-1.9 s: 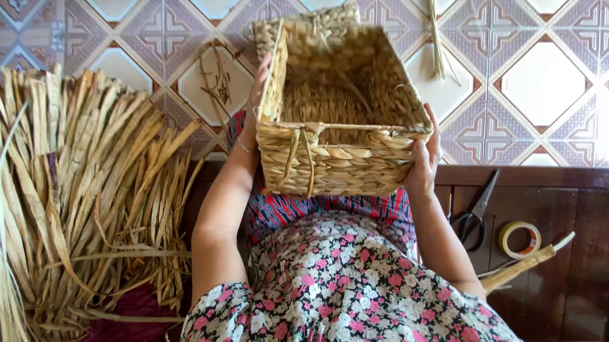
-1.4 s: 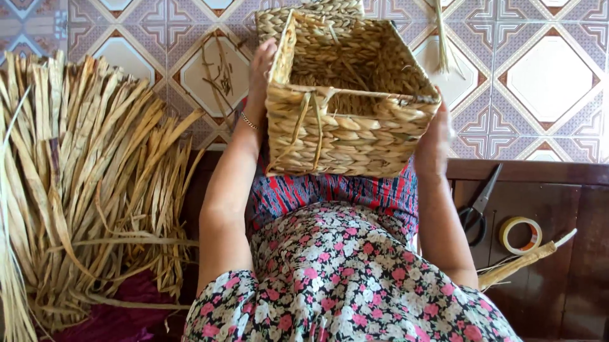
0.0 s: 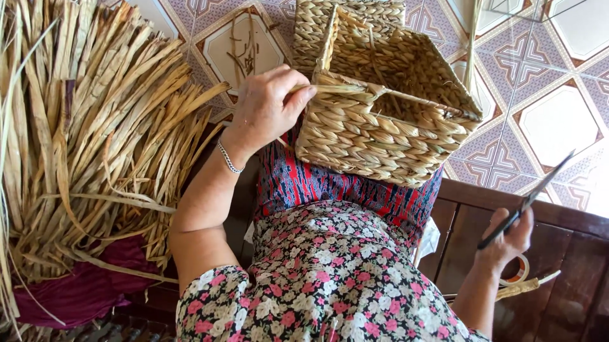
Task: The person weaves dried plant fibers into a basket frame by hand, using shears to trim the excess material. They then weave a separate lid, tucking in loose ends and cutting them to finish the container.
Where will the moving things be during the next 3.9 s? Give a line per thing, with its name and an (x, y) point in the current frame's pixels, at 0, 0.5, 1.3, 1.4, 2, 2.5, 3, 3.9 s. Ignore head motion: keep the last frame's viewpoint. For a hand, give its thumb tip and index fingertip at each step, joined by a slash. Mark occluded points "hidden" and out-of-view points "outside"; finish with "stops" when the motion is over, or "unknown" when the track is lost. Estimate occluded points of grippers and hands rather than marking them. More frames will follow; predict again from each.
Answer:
black shears: (521, 207) (401, 140) (385, 132) (406, 127) (419, 147) (408, 143) (405, 146) (402, 142)
long dried fiber strip: (309, 90) (292, 98) (246, 84) (253, 85) (324, 83) (319, 71) (329, 77) (324, 69)
thin dried fiber strip: (281, 138) (279, 142) (265, 140) (266, 137) (326, 90) (292, 125) (295, 125) (292, 119)
left hand: (316, 88)/(306, 89) (317, 98)/(304, 98) (282, 80)/(268, 72) (293, 87)/(283, 77) (347, 84)/(344, 77) (349, 91)/(345, 86) (349, 92)/(349, 77) (347, 86)/(355, 81)
right hand: (502, 211)/(514, 206) (410, 168)/(418, 121) (388, 156)/(401, 119) (403, 159)/(426, 117) (433, 181)/(439, 140) (426, 178)/(425, 136) (422, 179)/(421, 140) (411, 180)/(422, 135)

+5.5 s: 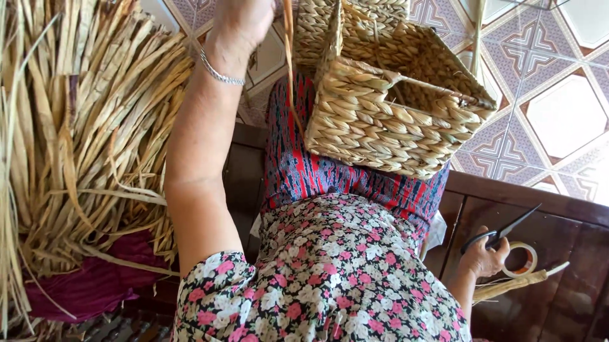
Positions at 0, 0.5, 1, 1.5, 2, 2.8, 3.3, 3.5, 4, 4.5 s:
black shears: (498, 235) (526, 209) (474, 150) (500, 127) (544, 127) (478, 222) (468, 231) (473, 227) (572, 233) (572, 233)
long dried fiber strip: hidden hidden outside (409, 14) (420, 7) (442, 29) (474, 67) (466, 54) (486, 141) (595, 204)
thin dried fiber strip: hidden hidden (391, 17) (348, 25) (346, 52) (409, 55) (453, 103) (443, 101) (453, 102) (463, 220)
right hand: (483, 229)/(501, 239) (515, 219)/(508, 198) (464, 174)/(382, 129) (469, 155)/(433, 112) (472, 150)/(454, 113) (456, 220)/(479, 224) (447, 234)/(472, 236) (454, 225)/(471, 229) (510, 160)/(501, 146) outside

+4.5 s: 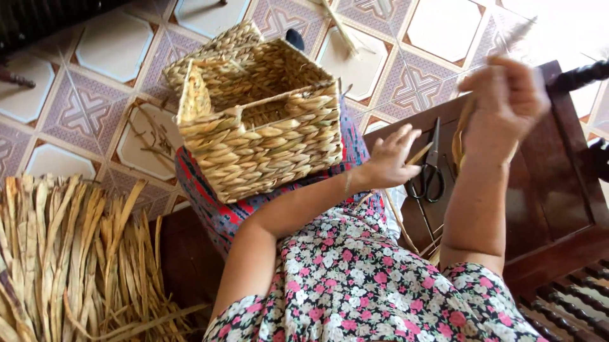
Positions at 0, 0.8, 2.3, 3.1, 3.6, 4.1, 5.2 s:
woven rectangular basket: (259, 119) (259, 119) (259, 119) (259, 119) (259, 119) (270, 114) (278, 117)
long dried fiber strip: (481, 85) (268, 87) (317, 30) (346, 72) (302, 154) (348, 109) (332, 123)
thin dried fiber strip: (417, 157) (389, 175) stops
left hand: (419, 163)/(417, 129) (217, 74)/(222, 74) (289, 91)/(296, 106) (299, 138)/(304, 137) (298, 157)/(286, 157) (237, 111)/(228, 110) (303, 105)/(298, 99)
right hand: (498, 59)/(493, 58) (355, 109)/(350, 101) outside (402, 5)/(405, 3) (305, 153)/(306, 150) (356, 110)/(356, 113) (332, 121)/(328, 112)

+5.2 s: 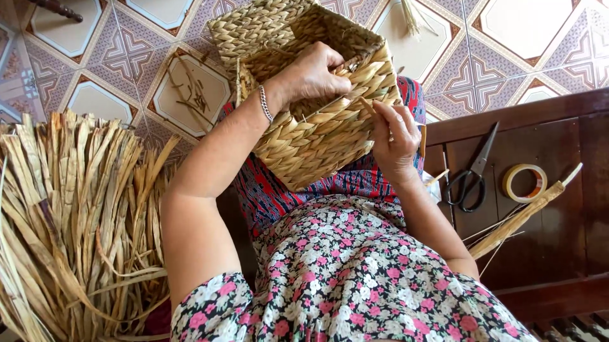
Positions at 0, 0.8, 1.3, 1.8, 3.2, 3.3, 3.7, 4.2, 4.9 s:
long dried fiber strip: (379, 116) (399, 128) (404, 136) (407, 139) (376, 137) (374, 142) (395, 142) (350, 106) (355, 98)
left hand: (350, 91)/(346, 84) (351, 97)/(358, 87) (347, 97)/(352, 96) (345, 88)/(357, 89) (333, 98)/(331, 104) (328, 101)/(327, 108) (334, 107)/(345, 98) (337, 107)/(341, 94) (339, 91)/(346, 86)
right hand: (379, 114)/(378, 104) (365, 114)/(357, 94) (364, 118)/(358, 97) (369, 119)/(360, 99) (376, 132)/(367, 128) (382, 142)/(368, 133) (382, 140)/(385, 126) (358, 105)/(369, 122) (350, 142)/(354, 145)

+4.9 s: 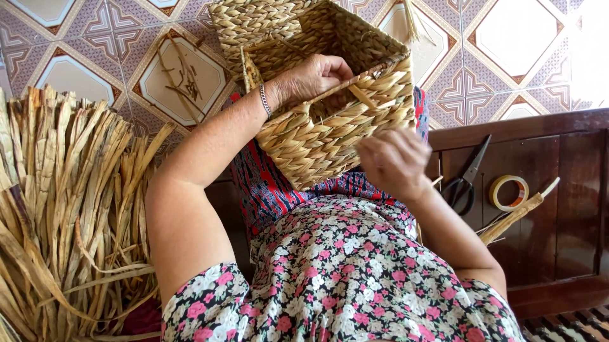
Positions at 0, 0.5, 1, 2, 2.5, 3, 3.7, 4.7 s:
long dried fiber strip: (362, 97) (363, 93) (361, 97) (352, 127) (344, 116) (345, 142) (321, 154) (327, 86)
left hand: (347, 88)/(353, 84) (346, 101)/(353, 93) (346, 102)/(356, 90) (338, 83)/(335, 76) (340, 103)/(331, 107) (345, 103)/(351, 91) (347, 120)/(345, 113) (310, 68)/(319, 61)
right hand: (361, 140)/(365, 144) (368, 129)/(356, 107) (365, 128)/(359, 114) (362, 145)/(367, 144) (345, 128)/(347, 144) (344, 173)/(353, 184) (362, 151)/(359, 151) (356, 124)/(348, 104)

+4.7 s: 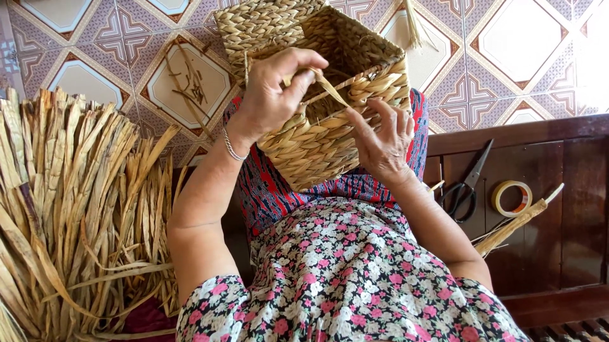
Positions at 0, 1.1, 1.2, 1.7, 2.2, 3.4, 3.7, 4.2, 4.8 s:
long dried fiber strip: (328, 87) (339, 89) (340, 83) (329, 76) (334, 82) (340, 91) (340, 90) (355, 136) (333, 154)
left hand: (313, 69)/(321, 63) (330, 78)/(328, 88) (332, 76)/(333, 85) (332, 66)/(333, 39) (320, 70)/(322, 72) (346, 107)/(356, 88) (345, 107)/(362, 81) (333, 100)/(334, 81) (336, 153)/(346, 139)
right hand: (357, 126)/(349, 106) (343, 140)/(353, 113) (342, 142)/(349, 115) (339, 140)/(348, 116) (338, 139)/(346, 114) (350, 122)/(359, 111) (348, 114)/(357, 114) (371, 153)/(376, 160) (355, 118)/(350, 105)

